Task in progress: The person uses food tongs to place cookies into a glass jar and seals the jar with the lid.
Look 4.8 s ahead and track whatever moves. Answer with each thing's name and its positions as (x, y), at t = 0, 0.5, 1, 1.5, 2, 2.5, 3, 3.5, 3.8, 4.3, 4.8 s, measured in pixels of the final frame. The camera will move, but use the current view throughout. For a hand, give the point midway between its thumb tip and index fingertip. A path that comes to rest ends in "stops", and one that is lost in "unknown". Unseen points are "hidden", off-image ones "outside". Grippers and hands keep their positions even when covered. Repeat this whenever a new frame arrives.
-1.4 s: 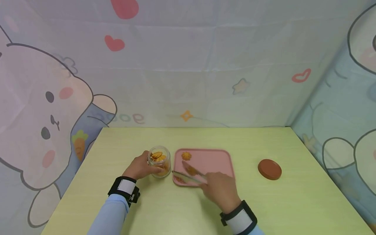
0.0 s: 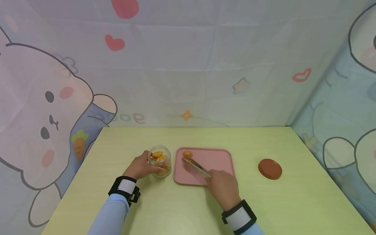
metal food tongs: (202, 170) (203, 168) (205, 164) (203, 156) (197, 151) (188, 149) (173, 155) (173, 155) (174, 156) (178, 152) (194, 150)
small golden cookie: (189, 161) (189, 156) (190, 152) (188, 145) (181, 140) (172, 138) (157, 147) (155, 150) hidden hidden hidden
right hand: (211, 175) (212, 174) (214, 171) (213, 164) (206, 158) (196, 152) (186, 161) (185, 162) (185, 161) (189, 157) (201, 153)

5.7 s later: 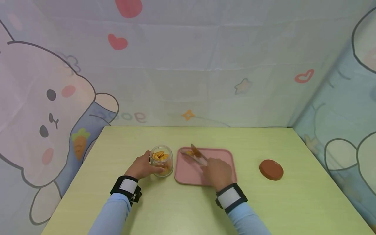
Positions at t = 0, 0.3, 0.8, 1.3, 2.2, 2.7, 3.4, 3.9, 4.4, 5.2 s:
metal food tongs: (201, 161) (200, 160) (201, 159) (204, 158) (196, 147) (184, 149) (180, 152) (186, 149) (201, 150) (217, 164)
small golden cookie: (190, 153) (190, 153) (191, 152) (194, 149) (183, 136) (169, 138) (162, 153) stops
right hand: (209, 165) (208, 165) (208, 165) (211, 163) (204, 153) (193, 153) (191, 159) (195, 152) (207, 153) (223, 168)

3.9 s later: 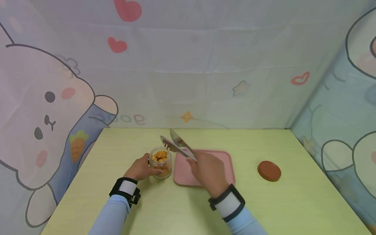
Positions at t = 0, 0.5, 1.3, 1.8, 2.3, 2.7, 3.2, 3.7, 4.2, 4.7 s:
metal food tongs: (185, 150) (200, 152) (216, 166) (218, 167) (219, 171) stops
round brown jar lid: (269, 171) (269, 171) (269, 171) (269, 171) (269, 171) (269, 171) (268, 170) (268, 169) (267, 169) (261, 163)
right hand: (194, 153) (206, 154) (222, 169) (225, 173) (229, 165) (242, 155) (258, 155) (260, 161) (261, 164) (255, 158)

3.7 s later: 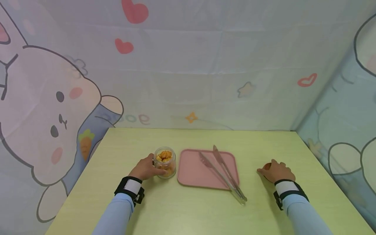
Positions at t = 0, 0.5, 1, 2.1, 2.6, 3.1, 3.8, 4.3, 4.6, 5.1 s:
glass jar: (165, 163) (165, 163) (165, 163) (167, 164) (176, 163) (183, 169) (184, 172) stops
round brown jar lid: (273, 170) (272, 171) (266, 165) (234, 156) (213, 161) (200, 166) (195, 168) stops
left hand: (169, 161) (169, 161) (170, 160) (173, 160) (183, 161) (191, 166) (195, 169) stops
right hand: (264, 162) (265, 166) (260, 160) (232, 149) (212, 153) (198, 158) (195, 160) (195, 159) (196, 162) (197, 158)

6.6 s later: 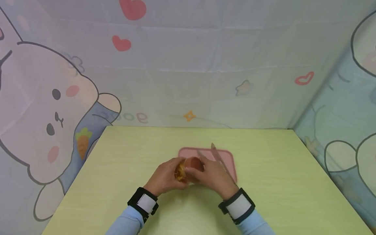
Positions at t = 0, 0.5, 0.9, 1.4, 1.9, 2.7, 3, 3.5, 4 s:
glass jar: (183, 171) (183, 170) (182, 171) (182, 171) (182, 170) (182, 171) (183, 171) (167, 153) (160, 157)
round brown jar lid: (194, 168) (195, 168) (195, 168) (194, 167) (194, 167) (194, 167) (194, 166) (171, 147) (161, 151)
left hand: (193, 168) (193, 168) (193, 168) (193, 168) (192, 168) (193, 168) (193, 168) (176, 149) (168, 153)
right hand: (197, 157) (196, 164) (196, 157) (194, 159) (194, 160) (194, 159) (194, 159) (214, 147) (237, 147)

